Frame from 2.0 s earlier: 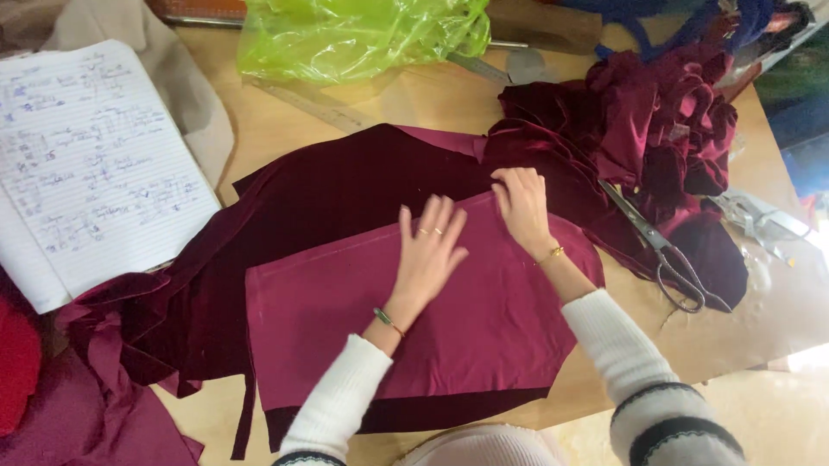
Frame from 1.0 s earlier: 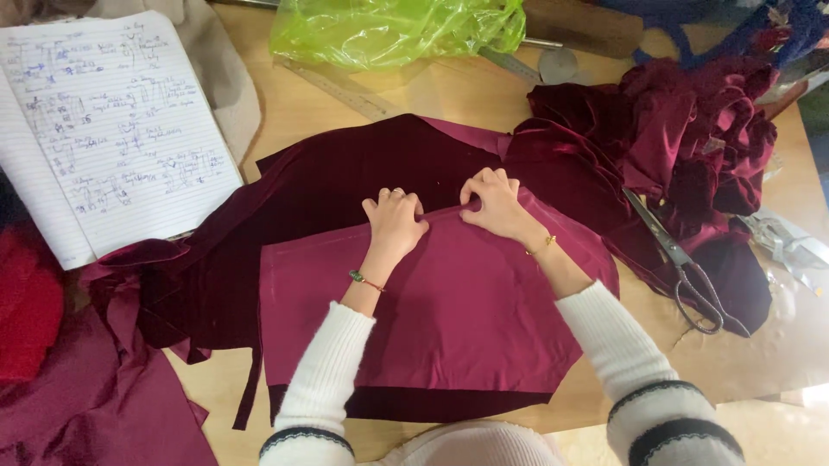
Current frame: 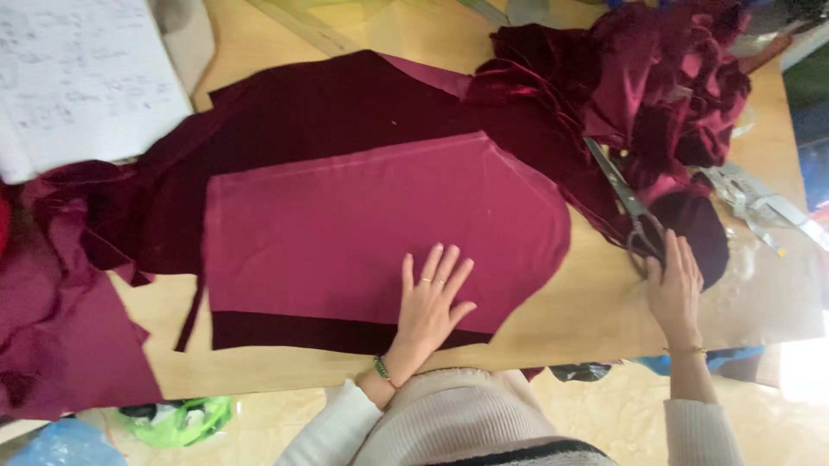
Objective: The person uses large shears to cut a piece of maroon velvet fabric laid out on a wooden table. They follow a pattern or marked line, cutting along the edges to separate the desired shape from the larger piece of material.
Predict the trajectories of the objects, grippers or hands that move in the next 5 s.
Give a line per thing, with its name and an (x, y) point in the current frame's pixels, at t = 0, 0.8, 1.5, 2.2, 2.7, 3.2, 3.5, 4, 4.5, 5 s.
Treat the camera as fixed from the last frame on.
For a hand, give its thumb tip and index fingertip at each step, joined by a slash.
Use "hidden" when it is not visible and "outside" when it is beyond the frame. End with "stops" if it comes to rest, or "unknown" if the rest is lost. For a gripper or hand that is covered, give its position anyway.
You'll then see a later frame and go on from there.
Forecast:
large metal shears: (635, 211) (654, 170) (697, 307) (616, 400) (598, 376) (588, 377) (551, 374) (524, 372) (495, 356) (463, 348)
tapered dark velvet strip: (324, 334) (324, 334) (324, 334) (342, 349) (342, 352) (343, 356) (340, 357) (335, 355) (332, 350) (328, 345)
left hand: (473, 305)/(471, 261) (563, 297)/(548, 256) (514, 350)/(509, 340) (494, 348)/(486, 347) (489, 349)/(489, 351) (491, 353)/(489, 353) (490, 354)/(492, 356) (490, 352)/(492, 357) stops
right hand: (652, 261)/(671, 232) (660, 203)/(681, 169) (703, 335)/(671, 311) (649, 398)/(619, 411) (619, 367)/(571, 351) (593, 373)/(589, 385) (562, 371)/(530, 375) (523, 359)/(533, 375) (494, 346)/(509, 358) (461, 341)/(478, 350)

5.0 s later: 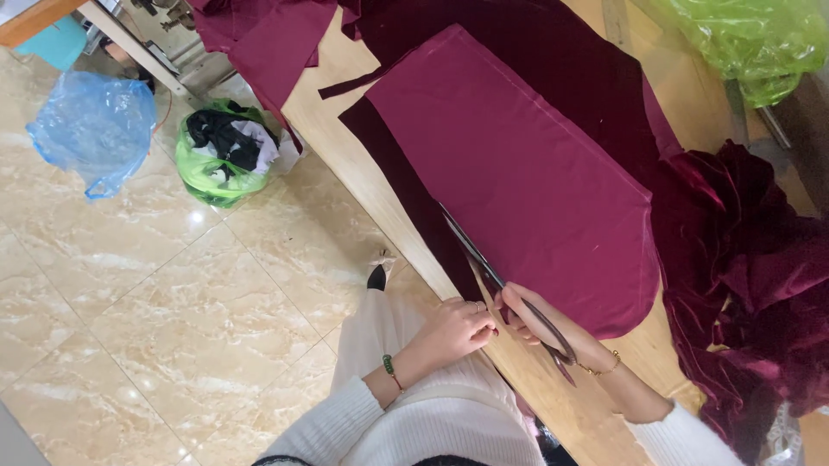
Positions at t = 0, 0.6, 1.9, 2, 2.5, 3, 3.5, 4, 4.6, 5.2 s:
large metal shears: (503, 287) (481, 254) (452, 201) (451, 198) (437, 174) (429, 147) (464, 173) (720, 288) (750, 253) (745, 254)
left hand: (491, 330)/(484, 332) (489, 330)/(482, 331) (388, 152)/(352, 106) (387, 153)/(349, 108) (390, 156)/(345, 103) (389, 153)/(346, 102) (387, 152)/(350, 109) (615, 253)/(622, 206) (646, 251)/(650, 211) (649, 221)/(641, 225)
right hand: (502, 284)/(498, 309) (477, 249)/(479, 280) (446, 187)/(442, 217) (448, 186)/(445, 214) (436, 167)/(435, 192) (423, 145)/(435, 175) (463, 176)/(458, 192) (732, 293)/(724, 330) (774, 260)/(717, 249) (781, 264)/(730, 251)

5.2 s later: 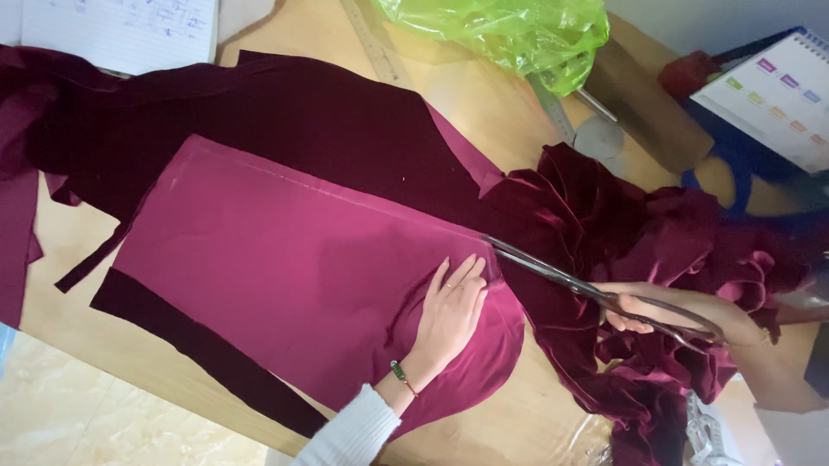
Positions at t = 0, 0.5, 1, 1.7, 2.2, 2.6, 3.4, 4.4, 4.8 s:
large metal shears: (589, 291) (554, 254) (553, 252) (503, 238) (457, 223) (460, 221) (399, 207) (297, 179) (311, 175)
large dark maroon velvet fabric: (330, 123) (330, 123) (330, 123) (330, 123) (330, 123) (330, 123) (330, 123) (304, 116) (301, 116)
left hand: (484, 289)/(481, 291) (486, 288)/(481, 290) (485, 289)/(484, 288) (486, 294)/(484, 291) (484, 296)/(483, 296) (483, 296)/(481, 297) (482, 307)/(480, 289) (156, 168)/(152, 135) (150, 165)/(151, 133)
right hand: (622, 301)/(578, 287) (574, 273)/(529, 253) (574, 271)/(532, 256) (506, 245)/(494, 248) (470, 238)/(456, 216) (468, 234)/(461, 236) (411, 218)/(422, 230) (308, 191)/(327, 194) (325, 189)/(340, 189)

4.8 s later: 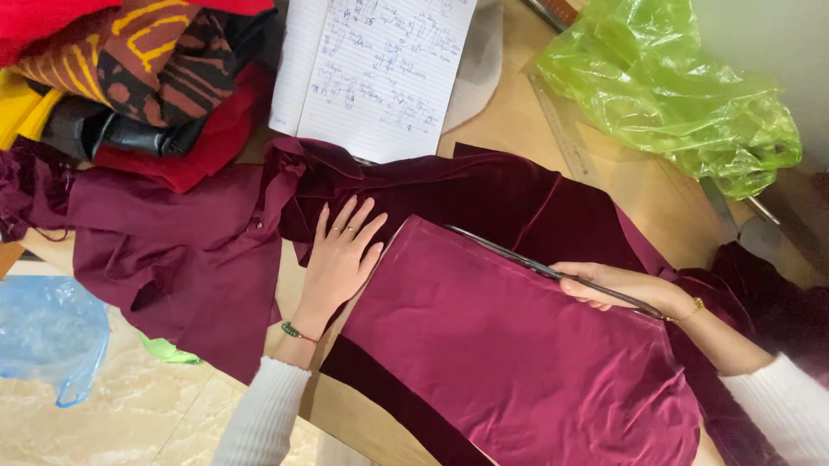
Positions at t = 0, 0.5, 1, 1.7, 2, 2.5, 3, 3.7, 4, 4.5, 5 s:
large metal shears: (551, 272) (527, 264) (515, 259) (649, 413) outside outside outside outside stops
maroon sleeve-shaped fabric piece: (521, 356) (521, 356) (521, 356) (521, 356) (521, 356) (521, 356) (521, 356) (518, 358) (523, 384) (521, 388) (543, 400)
large dark maroon velvet fabric: (482, 194) (481, 197) (478, 195) (508, 205) (520, 212) stops
tapered dark velvet strip: (408, 408) (408, 408) (408, 408) (408, 408) (438, 431) (403, 409) (434, 123) (504, 113) stops
left hand: (382, 243)/(387, 215) (380, 242)/(385, 215) (379, 242)/(384, 214) (377, 236)/(377, 209) (459, 410)/(400, 346) (389, 433)/(384, 419) (474, 178)/(478, 156) (584, 396)/(604, 358) (594, 429)/(615, 389) outside outside
right hand: (556, 283)/(537, 272) (526, 274)/(519, 269) (511, 267)/(504, 267) (632, 427)/(636, 409) outside outside outside outside/(633, 452) outside outside outside

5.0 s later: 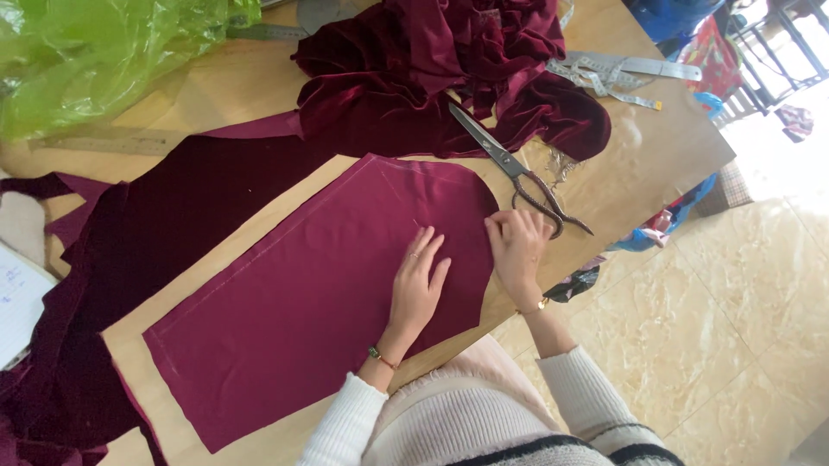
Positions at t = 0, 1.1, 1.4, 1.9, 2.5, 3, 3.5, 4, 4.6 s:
maroon sleeve-shaped fabric piece: (330, 291) (322, 306) (342, 298) (341, 287) stops
left hand: (450, 260)/(444, 235) (391, 256)/(385, 248) (324, 295)/(317, 280) (290, 322)/(285, 310) (274, 333)/(269, 322) (233, 366)/(224, 355) (212, 374)/(202, 364) (195, 384)/(192, 373) (196, 384)/(190, 372)
right hand: (487, 221)/(492, 223) (445, 357)/(448, 354) (446, 353)/(447, 343) (446, 356)/(447, 347) (445, 355)/(447, 346) (453, 351)/(458, 337) (449, 351)/(457, 334) (445, 355)/(454, 337) (345, 418)/(329, 399)

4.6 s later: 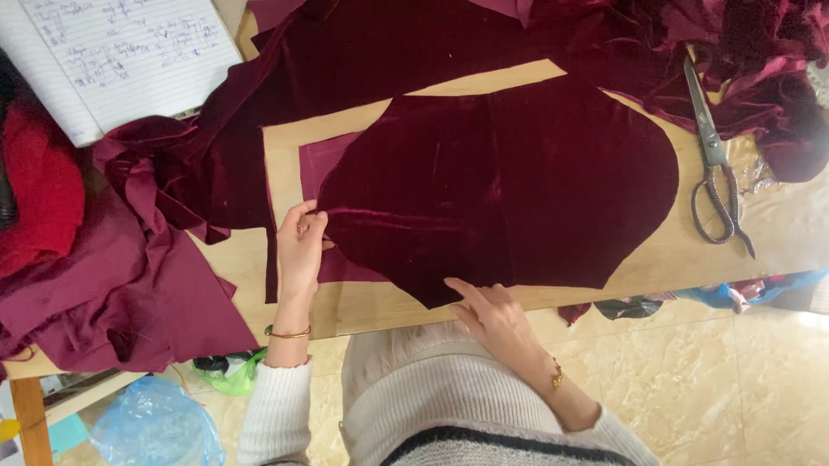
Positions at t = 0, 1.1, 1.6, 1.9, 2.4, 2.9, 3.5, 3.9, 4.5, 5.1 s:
maroon sleeve-shaped fabric piece: (479, 192) (478, 197) (479, 195) (478, 193) (477, 192) (482, 194) (480, 195) (480, 194) (483, 191) (501, 184)
left hand: (323, 215)/(318, 203) (334, 225)/(318, 207) (334, 223)/(317, 206) (331, 222)/(317, 205) (332, 221)/(318, 205) (333, 221)/(319, 206) (334, 217)/(318, 214) (341, 204)/(333, 214) (588, 99)/(572, 107) (672, 114)/(651, 119)
right hand: (452, 308)/(445, 284) (451, 303)/(446, 284) (476, 179)/(484, 148) (460, 208)/(459, 185) (464, 289)/(459, 267) (466, 285)/(463, 271) (425, 316)/(434, 295) (439, 291)/(443, 291) (580, 254)/(569, 246) (609, 268)/(600, 260)

